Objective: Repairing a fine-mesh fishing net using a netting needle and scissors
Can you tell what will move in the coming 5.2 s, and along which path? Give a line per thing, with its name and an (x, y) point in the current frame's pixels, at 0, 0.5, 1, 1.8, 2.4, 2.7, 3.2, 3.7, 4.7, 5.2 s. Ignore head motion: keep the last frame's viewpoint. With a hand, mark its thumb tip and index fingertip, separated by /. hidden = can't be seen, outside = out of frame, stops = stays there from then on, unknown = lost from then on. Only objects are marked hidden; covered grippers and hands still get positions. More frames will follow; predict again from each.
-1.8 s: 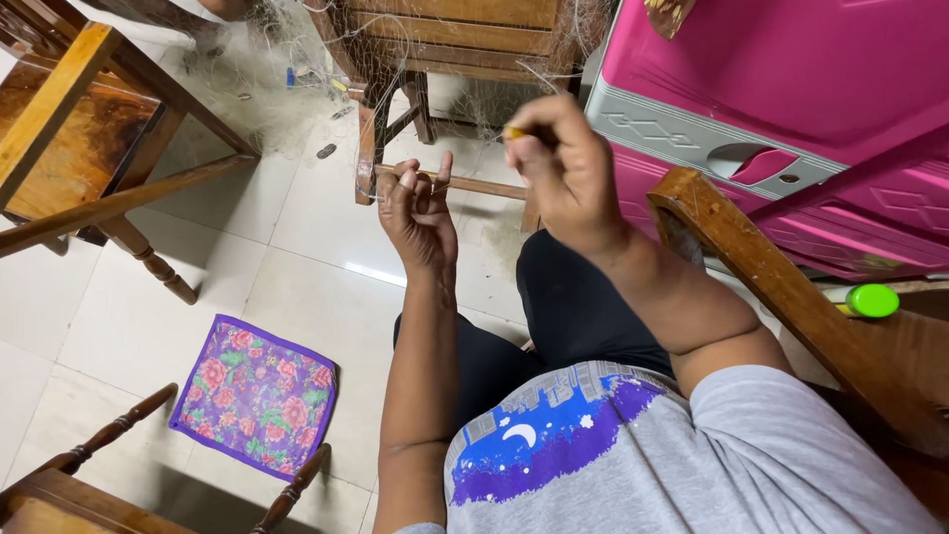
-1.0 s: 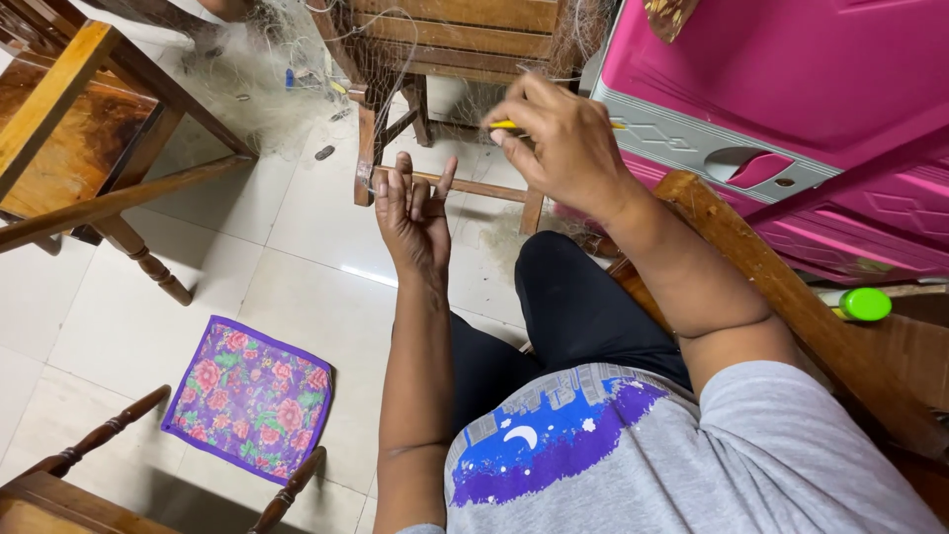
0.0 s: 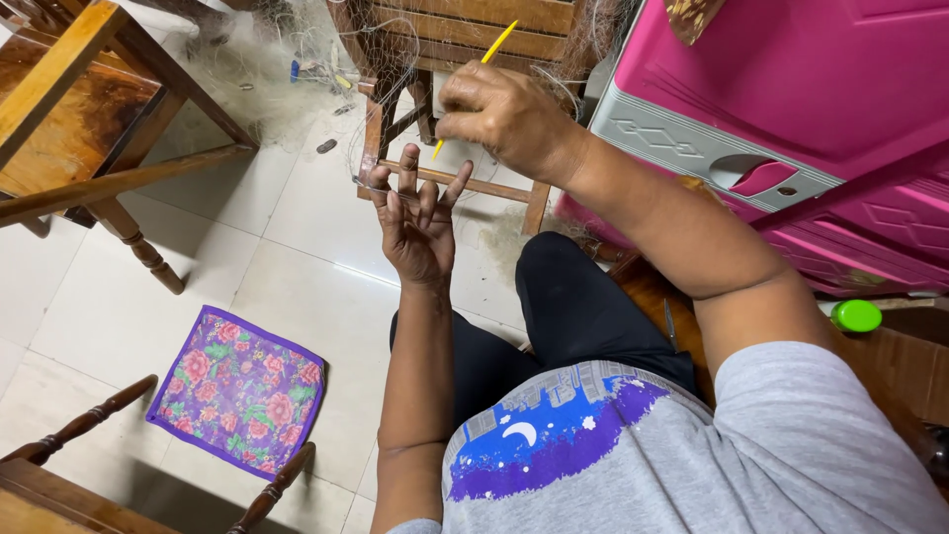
yellow netting needle: (473, 85) (445, 141) (434, 192) (477, 196) (452, 212) (486, 91) (468, 111) (460, 121) (554, 206) (567, 191)
fine-mesh fishing net: (390, 74) (391, 76) (392, 76) (391, 78) (398, 78) (396, 75) (404, 78) (406, 79) (411, 86) (411, 87)
left hand: (394, 191)/(386, 174) (387, 197)/(373, 151) (381, 194)/(366, 141) (414, 165)/(357, 142) (430, 166)/(377, 137) (426, 160)/(382, 130) (430, 161)/(406, 126) (432, 158)/(408, 118) (459, 171)/(407, 135) (475, 175)/(402, 130)
right hand: (446, 117)/(441, 128) (437, 183)/(426, 190) (422, 196)/(424, 193) (466, 194)/(474, 190) (456, 202)/(441, 205) (442, 127)/(440, 125) (435, 134)/(431, 133) (418, 164)/(425, 152) (524, 208)/(514, 202) (528, 186)/(522, 180)

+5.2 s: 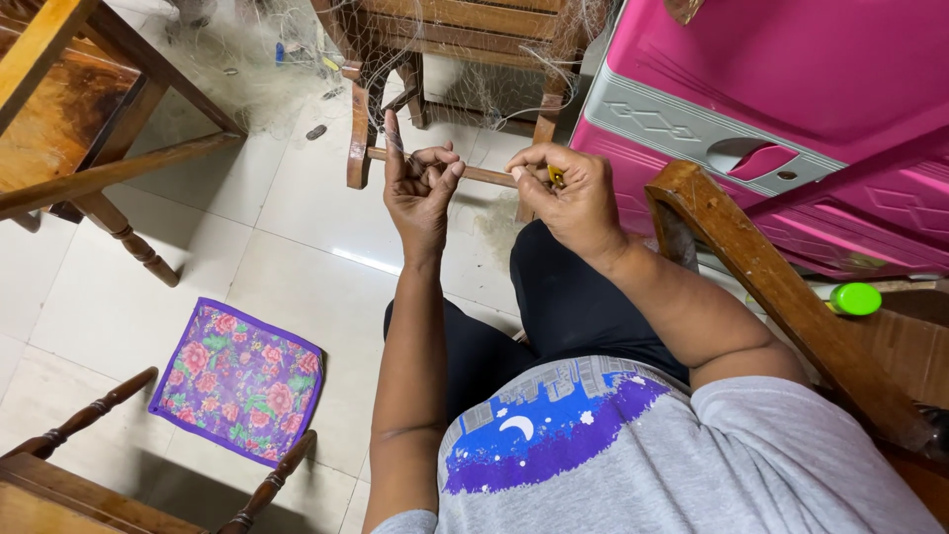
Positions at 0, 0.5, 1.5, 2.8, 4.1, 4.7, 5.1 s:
yellow netting needle: (556, 177) (552, 176) (486, 155) (449, 159) (439, 152) (436, 162) (437, 161)
left hand: (462, 160)/(384, 114) (454, 159)/(380, 119) (450, 168)/(381, 131) (410, 173)/(404, 137) (430, 154)/(422, 152) (446, 157)/(439, 158) (440, 160)/(434, 149)
right hand: (515, 172)/(508, 166) (512, 172)/(504, 166) (489, 158)/(474, 156) (435, 156)/(431, 150) (445, 136)/(471, 149) (419, 175)/(420, 153) (435, 157)/(440, 156)

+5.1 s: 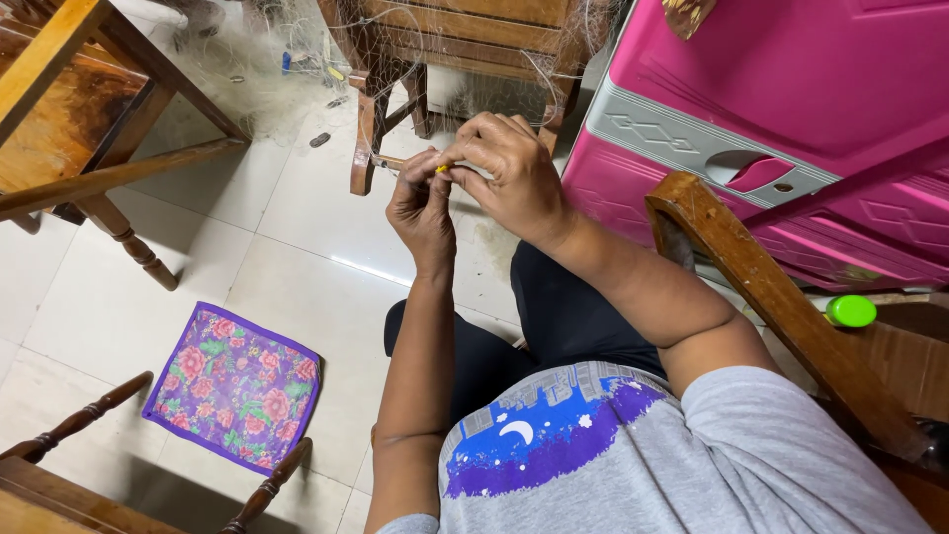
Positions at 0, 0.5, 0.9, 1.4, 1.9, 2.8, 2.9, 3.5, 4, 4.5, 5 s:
yellow netting needle: (443, 169) (503, 200) (530, 182) (588, 121) (565, 115) (492, 127) (481, 130) (486, 177) (533, 179) (520, 219) (497, 217)
left hand: (445, 169)/(440, 157) (412, 172)/(413, 146) (417, 172)/(411, 149) (403, 172)/(391, 149) (418, 175)/(405, 159) (400, 158)/(404, 165) (400, 159)/(404, 164) (403, 154)/(401, 156) (394, 157)/(397, 154) (446, 175)/(446, 143) (362, 174)/(387, 195)
right hand: (441, 164)/(447, 164) (497, 213)/(507, 203) (547, 173)/(544, 166) (628, 109)/(643, 111) (597, 113)/(617, 107) (432, 150)/(447, 143) (432, 151)/(438, 141) (504, 176)/(495, 170) (505, 199)/(505, 173) (485, 223)/(483, 233) (478, 221)/(468, 222)

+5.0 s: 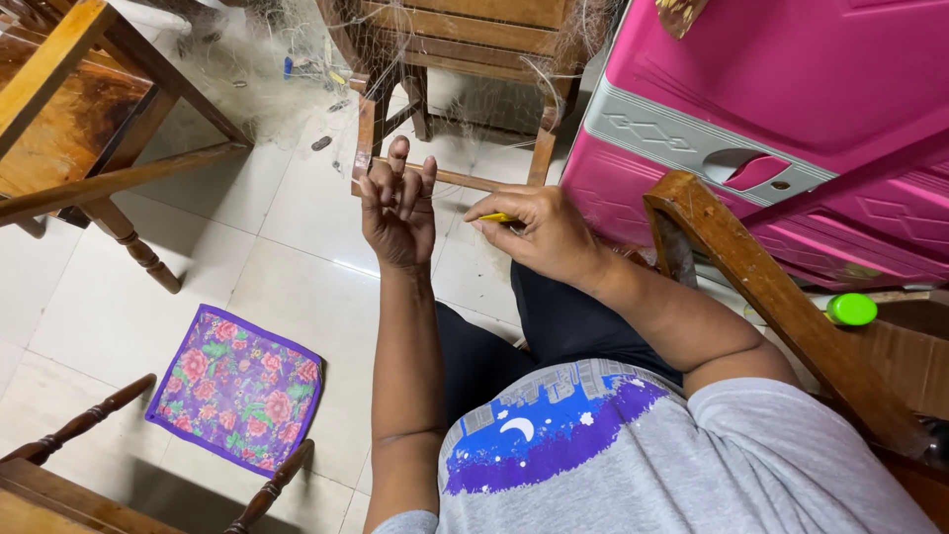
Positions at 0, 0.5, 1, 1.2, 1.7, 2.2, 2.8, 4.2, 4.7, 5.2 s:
yellow netting needle: (497, 218) (500, 214) (501, 197) (483, 151) (456, 48) (424, 64) (421, 93) (451, 165) stops
fine-mesh fishing net: (389, 74) (385, 76) (382, 77) (380, 75) (372, 71) (368, 74) (372, 74) (378, 73) stops
left hand: (364, 177)/(388, 198) (358, 189)/(380, 199) (370, 199)/(383, 201) (361, 203)/(372, 203) (364, 198)/(377, 192) (373, 204)/(379, 185) (380, 194)/(382, 186) (408, 171)/(400, 187) (420, 170)/(403, 190) (390, 165)/(415, 176)
right hand: (478, 222)/(468, 223) (473, 225)/(468, 224) (484, 212)/(471, 201) (523, 157)/(466, 148) (427, 56)/(439, 89) (419, 89)/(421, 108) (415, 152)/(391, 145) (447, 161)/(443, 146) (450, 156)/(443, 145) (433, 164)/(428, 147)

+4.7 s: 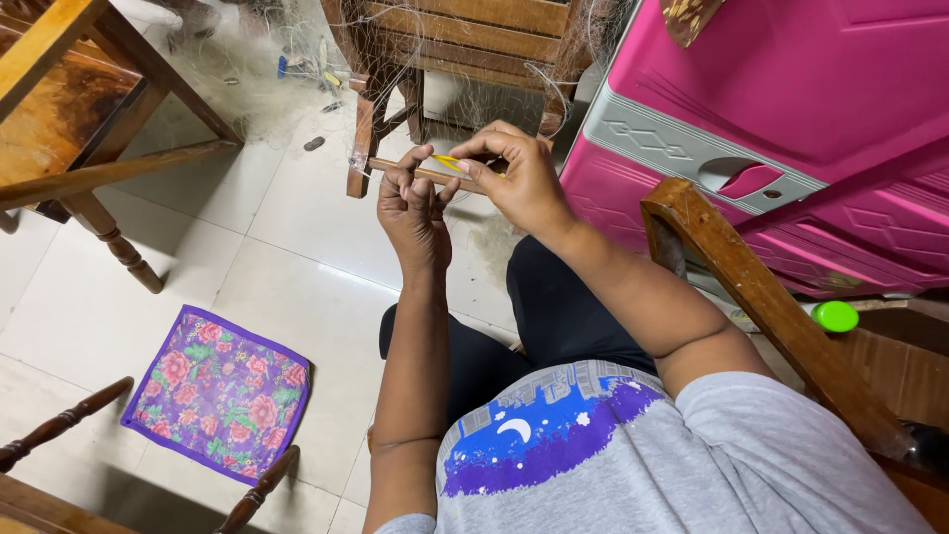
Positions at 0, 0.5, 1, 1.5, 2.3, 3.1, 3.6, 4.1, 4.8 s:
yellow netting needle: (454, 163) (453, 169) (444, 228) (498, 220) (511, 296) (564, 119) (502, 205) (457, 175) (452, 175)
left hand: (426, 175)/(407, 194) (395, 169)/(419, 180) (435, 169)/(419, 192) (430, 169)/(410, 192) (435, 174)/(409, 190) (425, 162)/(396, 183) (410, 168)/(384, 179) (390, 170)/(386, 180) (399, 179)/(395, 178)
right hand: (456, 162)/(450, 150) (442, 169)/(438, 152) (443, 290)/(429, 286) (500, 295)/(480, 289) (513, 344)/(492, 337) (486, 107)/(488, 123) (490, 192)/(450, 166) (464, 180)/(460, 176) (457, 177)/(455, 174)

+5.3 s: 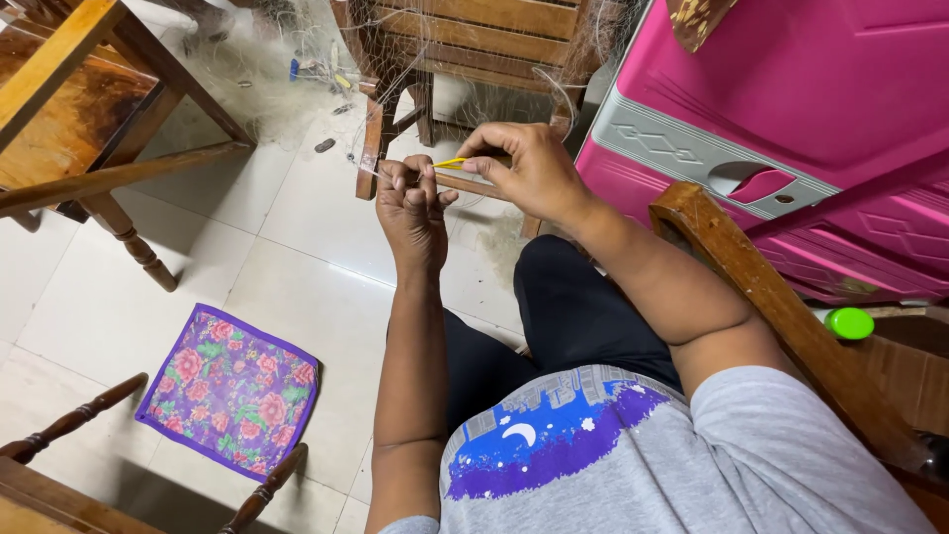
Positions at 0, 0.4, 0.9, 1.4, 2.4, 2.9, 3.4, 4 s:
yellow netting needle: (461, 162) (459, 166) (471, 158) (524, 131) (503, 133) (474, 140) (550, 165) (512, 191)
left hand: (413, 183)/(399, 181) (382, 183)/(416, 178) (439, 168)/(414, 178) (459, 164)/(412, 177) (421, 150)/(403, 178) (430, 154)/(412, 180) (424, 151)/(413, 174) (435, 144)/(413, 169)
right hand: (458, 162)/(458, 160) (444, 170)/(449, 157) (469, 160)/(467, 146) (520, 122)/(520, 118) (461, 132)/(460, 134) (437, 145)/(433, 131) (566, 153)/(568, 148) (489, 196)/(483, 186)

